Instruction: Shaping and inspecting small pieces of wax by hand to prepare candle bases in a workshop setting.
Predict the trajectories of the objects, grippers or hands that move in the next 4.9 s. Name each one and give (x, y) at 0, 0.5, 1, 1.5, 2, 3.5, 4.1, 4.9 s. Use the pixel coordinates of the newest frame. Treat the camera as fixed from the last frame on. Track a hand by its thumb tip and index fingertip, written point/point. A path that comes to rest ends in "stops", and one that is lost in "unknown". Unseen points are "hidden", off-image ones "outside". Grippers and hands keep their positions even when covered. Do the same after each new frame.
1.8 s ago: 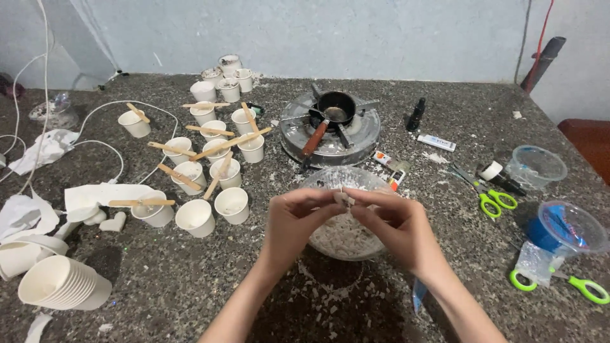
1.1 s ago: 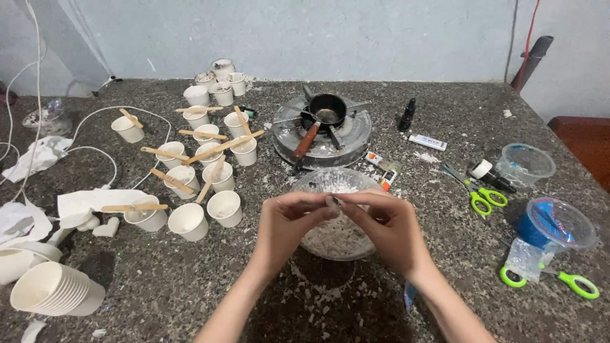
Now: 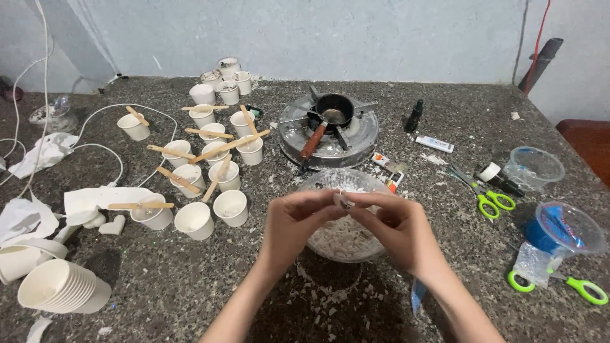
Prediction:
thin metal carving blade: (348, 204) (349, 208) (350, 213) hidden hidden (348, 215) (347, 219) (352, 195)
left hand: (347, 211)/(341, 194) (337, 207)/(338, 191) (340, 213)/(338, 201) (339, 207)/(340, 192) (334, 208)/(333, 189) (341, 222)/(340, 210) (341, 219)/(339, 205) (339, 214)/(336, 196)
right hand: (351, 214)/(348, 199) (350, 215)/(339, 194) (349, 217)/(341, 207) (353, 211)/(343, 202) (353, 211)/(344, 193) (349, 224)/(337, 204) (350, 226)/(341, 201) (353, 205)/(349, 190)

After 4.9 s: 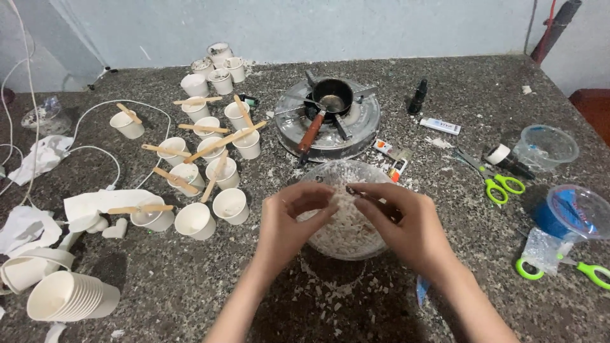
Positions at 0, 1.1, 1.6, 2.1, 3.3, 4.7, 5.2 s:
thin metal carving blade: (353, 191) (341, 213) (341, 214) (347, 205) (346, 201) (348, 208) (348, 210)
right hand: (354, 203)/(349, 186) (347, 223)/(335, 194) (346, 223)/(335, 195) (349, 216)/(337, 199) (353, 210)/(343, 195) (352, 217)/(342, 200) (357, 222)/(345, 212)

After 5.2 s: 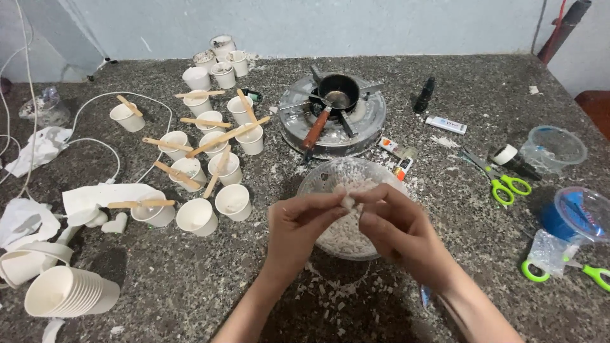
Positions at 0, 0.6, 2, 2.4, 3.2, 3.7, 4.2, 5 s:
right hand: (364, 220)/(352, 210) (360, 219)/(347, 205) (362, 223)/(347, 206) (365, 219)/(356, 214) (366, 226)/(346, 204) (366, 225)/(351, 208) (364, 219)/(354, 215) (363, 222)/(340, 190)

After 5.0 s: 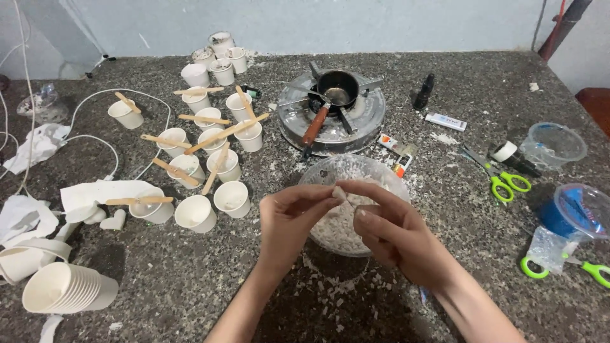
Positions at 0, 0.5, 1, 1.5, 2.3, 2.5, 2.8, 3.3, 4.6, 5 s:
right hand: (361, 218)/(338, 186) (361, 215)/(341, 194) (365, 218)/(340, 191) (364, 219)/(346, 200) (366, 214)/(341, 191) (365, 217)/(340, 190) (366, 216)/(340, 190) (365, 217)/(341, 190) (365, 204)/(347, 190) (357, 208)/(341, 180)

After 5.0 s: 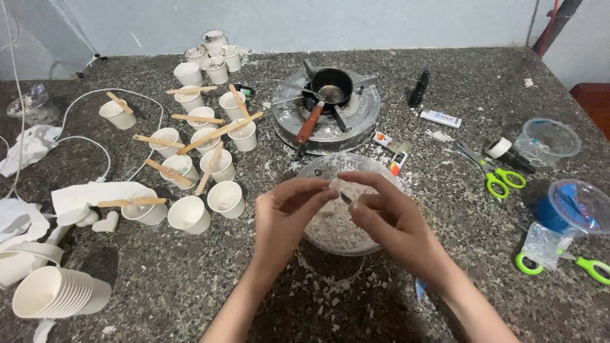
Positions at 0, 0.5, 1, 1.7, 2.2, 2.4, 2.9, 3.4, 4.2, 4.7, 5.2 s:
small white wax piece: (335, 187) (341, 200) (343, 203) (335, 188) (333, 191) (333, 192) (337, 199) (341, 202) (342, 203) (338, 197) (338, 199)
thin metal carving blade: (347, 200) (342, 206) (342, 203) (374, 216) (347, 197) (340, 202) (342, 206) (348, 204) (347, 204) (344, 209) (343, 207)
left hand: (331, 195)/(334, 186) (335, 205)/(339, 194) (335, 206)/(339, 198) (326, 194)/(334, 174) (331, 199)/(336, 178) (332, 198)/(337, 181) (335, 209)/(335, 194) stops
right hand: (352, 207)/(336, 180) (349, 216)/(340, 204) (349, 214)/(340, 204) (364, 191)/(338, 178) (353, 211)/(348, 204) (348, 214)/(344, 211) (350, 216)/(342, 203) (354, 213)/(338, 199) (352, 212)/(343, 205) (351, 218)/(337, 196) (351, 215)/(337, 198)

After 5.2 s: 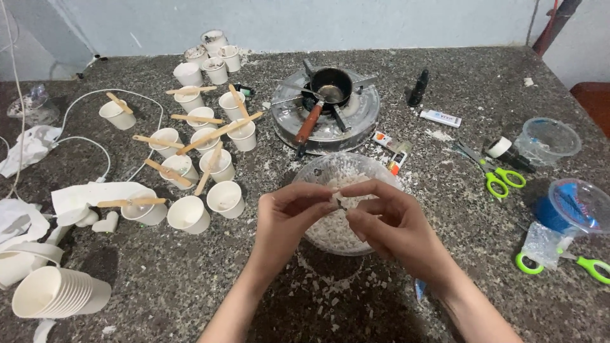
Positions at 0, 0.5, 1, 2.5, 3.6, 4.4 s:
small white wax piece: (336, 198) (339, 198) (333, 186) (339, 199) stops
thin metal carving blade: (342, 206) (344, 197) (374, 214) (348, 196) (342, 204) (340, 200)
left hand: (335, 207)/(334, 194) (338, 204)/(338, 191) (330, 191)/(333, 175) (338, 206)/(337, 193) (334, 206)/(334, 191) (336, 201)/(336, 190)
right hand: (349, 214)/(336, 197) (351, 209)/(346, 194) (363, 185)/(343, 186) (351, 204)/(336, 193) (348, 212)/(336, 194) (346, 206)/(339, 190)

